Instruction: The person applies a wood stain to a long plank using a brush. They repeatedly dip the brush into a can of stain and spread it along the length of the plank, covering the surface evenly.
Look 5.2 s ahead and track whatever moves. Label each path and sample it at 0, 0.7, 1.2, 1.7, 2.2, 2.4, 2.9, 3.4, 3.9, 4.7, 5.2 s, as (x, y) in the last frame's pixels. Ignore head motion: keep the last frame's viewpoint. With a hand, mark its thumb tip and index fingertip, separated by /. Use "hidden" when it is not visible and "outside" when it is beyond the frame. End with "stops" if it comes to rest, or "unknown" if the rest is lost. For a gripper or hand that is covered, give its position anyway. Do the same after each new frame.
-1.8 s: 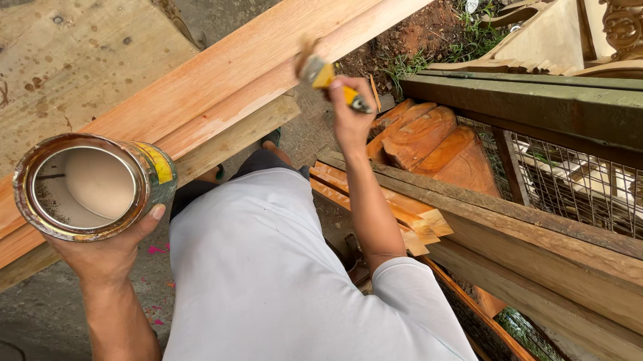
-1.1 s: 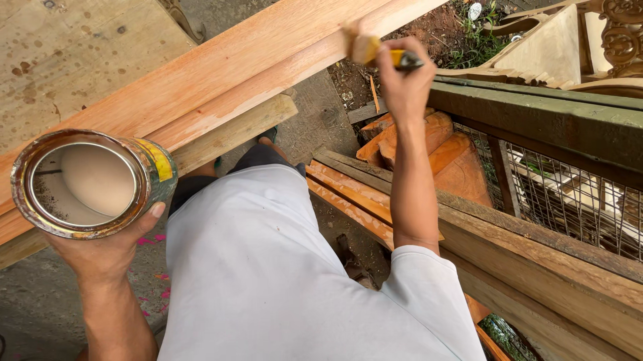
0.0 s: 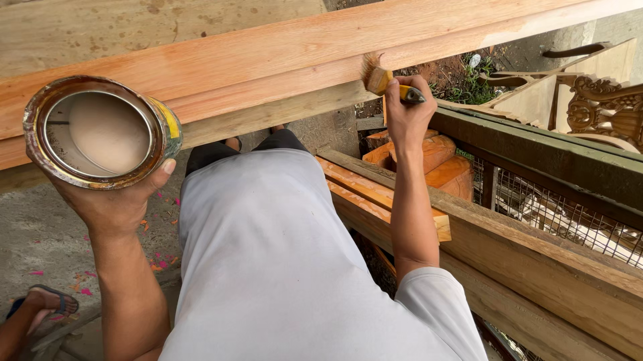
metal can of wood stain: (100, 133) outside (74, 118) (284, 58) (407, 26) (410, 33) (374, 40) (374, 49) (371, 62) (363, 48) (385, 30)
yellow-handled paintbrush: (388, 84) (94, 141) (342, 96) (560, 45) (596, 34) (495, 59) (574, 30) (516, 57) (425, 55) (463, 53) (594, 58)
left hand: (169, 170)/(65, 127) (71, 187)/outside (137, 152)/(35, 102) (329, 100)/(268, 37) (431, 79)/(395, 7) (432, 81)/(401, 10) (396, 86)/(359, 14) (374, 95)/(350, 7) (365, 101)/(348, 14) (366, 92)/(344, 0) (399, 81)/outside
right hand: (381, 81)/(382, 86) (102, 151)/(103, 142) (343, 91)/(346, 89) (558, 41)/(555, 43) (584, 31)/(581, 34) (503, 58)/(505, 57) (572, 24)/(571, 30) (516, 56)/(524, 46) (416, 58)/(424, 42) (474, 56)/(477, 48) (614, 61)/(601, 60)

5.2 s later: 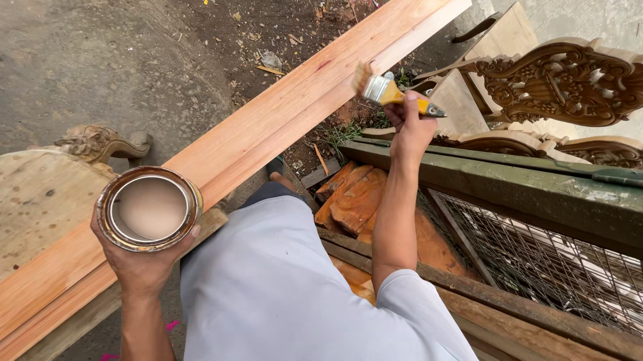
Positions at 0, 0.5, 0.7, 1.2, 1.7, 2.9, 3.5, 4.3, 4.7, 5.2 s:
metal can of wood stain: (150, 209) (221, 176) (234, 170) (241, 158) (237, 162) (246, 173) (243, 186) (206, 229) (153, 275) outside
yellow-handled paintbrush: (396, 96) (353, 124) (424, 68) (439, 59) (492, 12) (478, 17) (408, 75) (392, 85) (360, 92) (178, 236)
left hand: (198, 228)/(112, 200) (266, 199)/(199, 164) (276, 195)/(212, 157) (282, 183)/(219, 143) (280, 185)/(215, 148) (280, 191)/(219, 161) (277, 201)/(215, 178) (255, 229)/(185, 224) (212, 269)/(130, 282) outside
right hand: (409, 95)/(405, 93) (367, 116)/(366, 118) (436, 62)/(434, 65) (451, 54)/(447, 57) (505, 6)/(500, 10) (479, 13)/(479, 19) (417, 66)/(417, 65) (383, 90)/(383, 88) (360, 91)/(361, 90) (174, 236)/(179, 231)

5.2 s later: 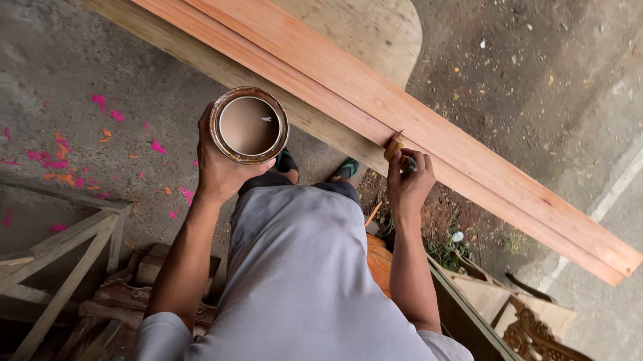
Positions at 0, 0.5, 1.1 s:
metal can of wood stain: (249, 125) (114, 52) outside
yellow-handled paintbrush: (399, 153) (264, 46) outside
left hand: (272, 159)/(224, 103) (151, 87)/(81, 28) outside
right hand: (400, 152)/(403, 152) (267, 45)/(274, 42) outside

